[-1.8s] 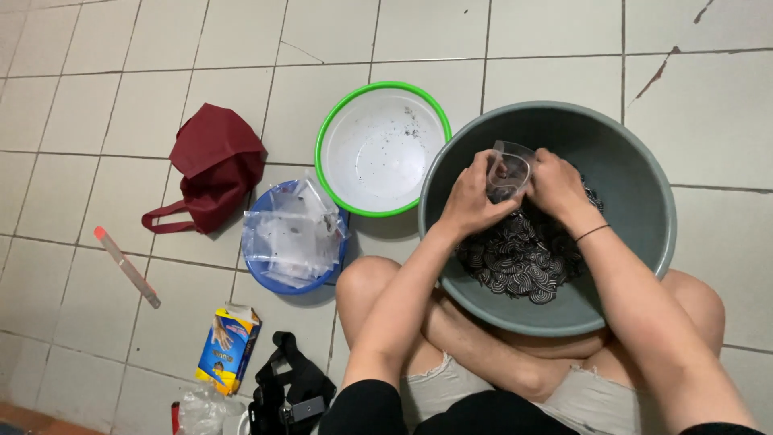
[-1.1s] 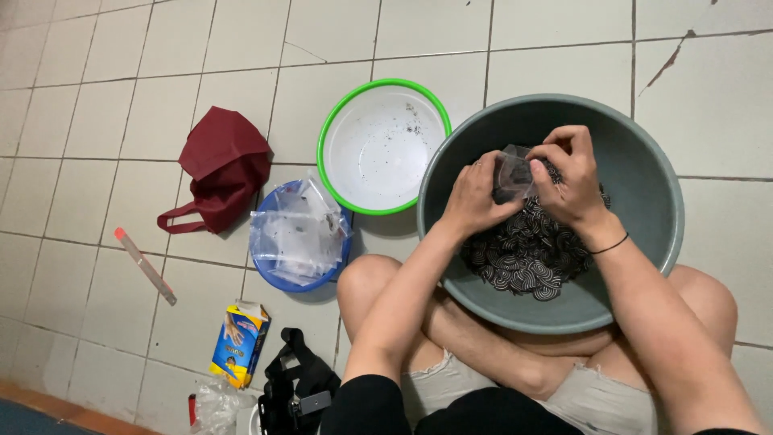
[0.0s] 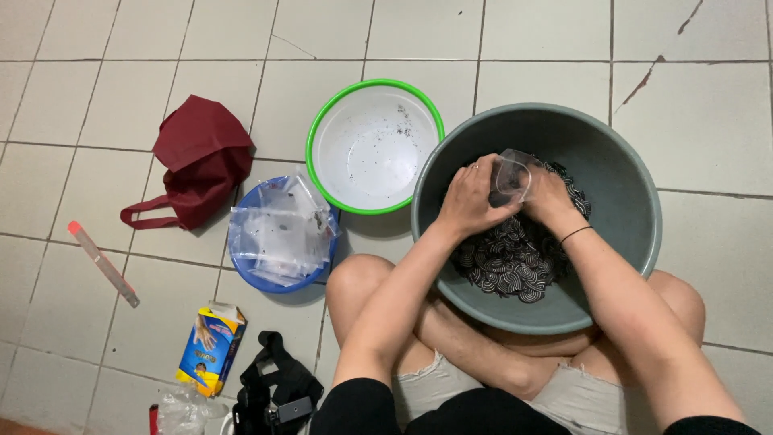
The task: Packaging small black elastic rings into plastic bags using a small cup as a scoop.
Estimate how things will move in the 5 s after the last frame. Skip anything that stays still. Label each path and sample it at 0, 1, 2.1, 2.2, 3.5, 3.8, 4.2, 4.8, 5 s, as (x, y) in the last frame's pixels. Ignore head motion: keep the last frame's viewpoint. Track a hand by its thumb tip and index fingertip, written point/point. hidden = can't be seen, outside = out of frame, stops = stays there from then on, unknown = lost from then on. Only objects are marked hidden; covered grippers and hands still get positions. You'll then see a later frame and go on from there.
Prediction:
right hand: (517, 194)/(524, 184) (520, 183)/(530, 181) (533, 165)/(533, 165) (530, 166)/(529, 164) (522, 201)/(527, 197) (522, 198)/(529, 192) (530, 195)/(534, 188) (542, 164)/(546, 161) (560, 138)/(564, 139)

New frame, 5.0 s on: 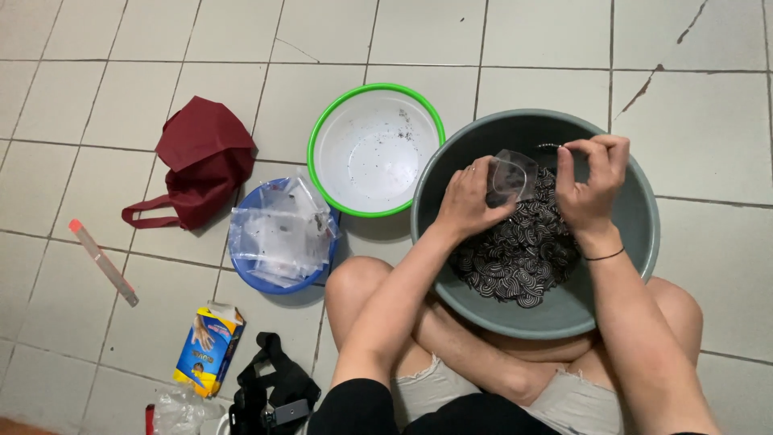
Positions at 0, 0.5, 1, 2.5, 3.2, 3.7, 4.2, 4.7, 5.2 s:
small clear plastic bag: (511, 178) (506, 176) (504, 178) (483, 160) stops
black striped piece: (550, 146) (530, 160) hidden hidden hidden hidden hidden hidden hidden
left hand: (517, 201)/(494, 162) (510, 195)/(492, 158) (513, 196)/(489, 158) (507, 178)/(478, 153) stops
right hand: (562, 147)/(566, 148) (540, 163)/(546, 162) (553, 159)/(556, 147) (528, 203)/(536, 187) (537, 205)/(548, 190) (541, 201)/(550, 191) (548, 196)/(550, 192) (541, 203)/(548, 195) (535, 205)/(544, 197)

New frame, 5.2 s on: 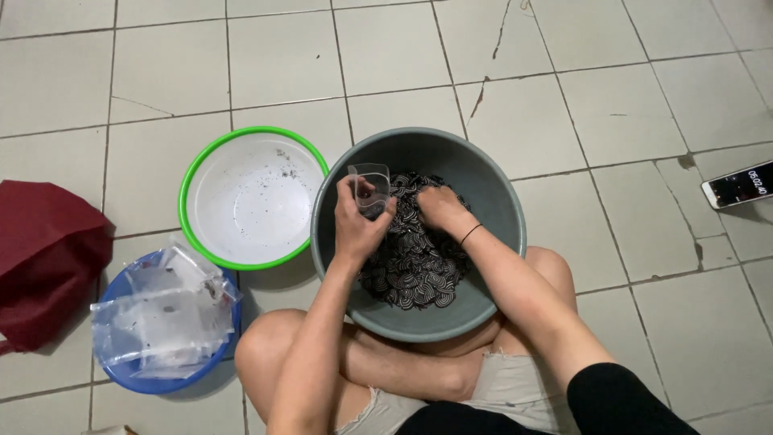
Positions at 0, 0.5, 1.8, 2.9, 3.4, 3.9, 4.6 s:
small clear plastic bag: (371, 190) (378, 188) (359, 187) (374, 191) (395, 202) (380, 200) (388, 205)
left hand: (396, 202)/(363, 183) (396, 203)/(365, 182) (384, 194)/(356, 178) (394, 205)/(364, 184) (406, 220)/(379, 185) (404, 217)/(374, 192) (400, 221)/(378, 197)
right hand: (424, 216)/(429, 207) (419, 172)/(419, 170) (430, 191)/(424, 178) (419, 172)/(421, 170) (420, 179)/(419, 171) (421, 167)/(425, 154) (425, 210)/(426, 200)

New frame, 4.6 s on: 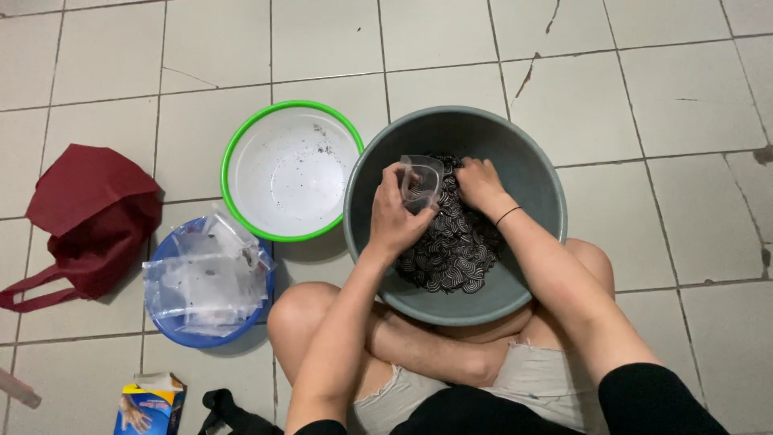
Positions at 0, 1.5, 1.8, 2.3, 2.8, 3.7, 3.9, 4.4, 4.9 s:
small clear plastic bag: (420, 182) (420, 183) (420, 182) (416, 182) (404, 177) (415, 183) (418, 185) (409, 182) (411, 183)
black striped piece: hidden (441, 148) (429, 159) hidden hidden hidden hidden hidden hidden
right hand: (461, 188)/(462, 178) (448, 154)/(447, 151) (436, 160)/(432, 160) (444, 149)/(438, 142) (467, 184)/(462, 178) (457, 161)/(457, 160) (461, 150)/(461, 145) (462, 164)/(460, 156) (456, 191)/(457, 184)

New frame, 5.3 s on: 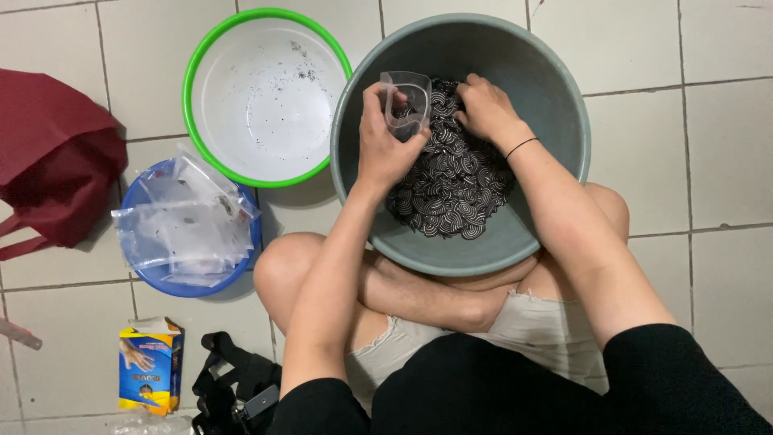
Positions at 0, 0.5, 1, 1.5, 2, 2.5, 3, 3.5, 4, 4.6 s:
small clear plastic bag: (406, 105) (407, 105) (414, 108) (401, 100) (393, 99) (397, 101) (407, 101) (424, 110) (424, 112) (385, 107)
left hand: (423, 131)/(394, 88) (424, 130)/(395, 90) (427, 132)/(398, 92) (423, 121)/(388, 86) (415, 119)/(378, 83) (416, 121)/(384, 91) (423, 128)/(391, 87) (434, 137)/(406, 93) (437, 135)/(405, 91) (403, 127)/(382, 90)
right hand: (461, 115)/(465, 100) (464, 106)/(464, 106) (455, 68)/(454, 64) (470, 65)/(466, 49) (474, 101)/(469, 98) (468, 108)/(469, 100) (463, 84)/(463, 83) (474, 61)/(473, 64) (456, 87)/(447, 79) (479, 84)/(477, 78)

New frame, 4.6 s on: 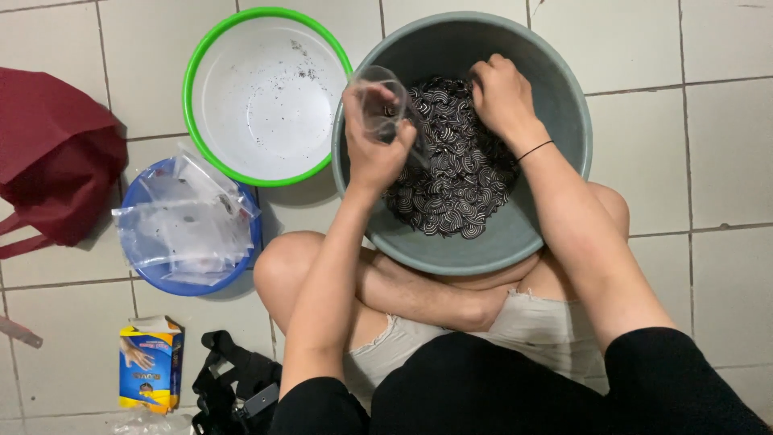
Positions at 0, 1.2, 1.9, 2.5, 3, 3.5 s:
small clear plastic bag: (384, 106) (400, 106) (405, 110) (393, 109) (423, 116) (438, 129)
left hand: (402, 126)/(382, 89) (414, 133)/(389, 93) (425, 133)/(394, 95) (409, 132)/(391, 90) (435, 142)/(420, 98) (455, 148)/(433, 108)
right hand: (478, 83)/(476, 77) (473, 107)/(469, 101) (470, 100)/(474, 96) (475, 98)/(478, 93) (487, 90)/(490, 86) (463, 116)/(461, 111)

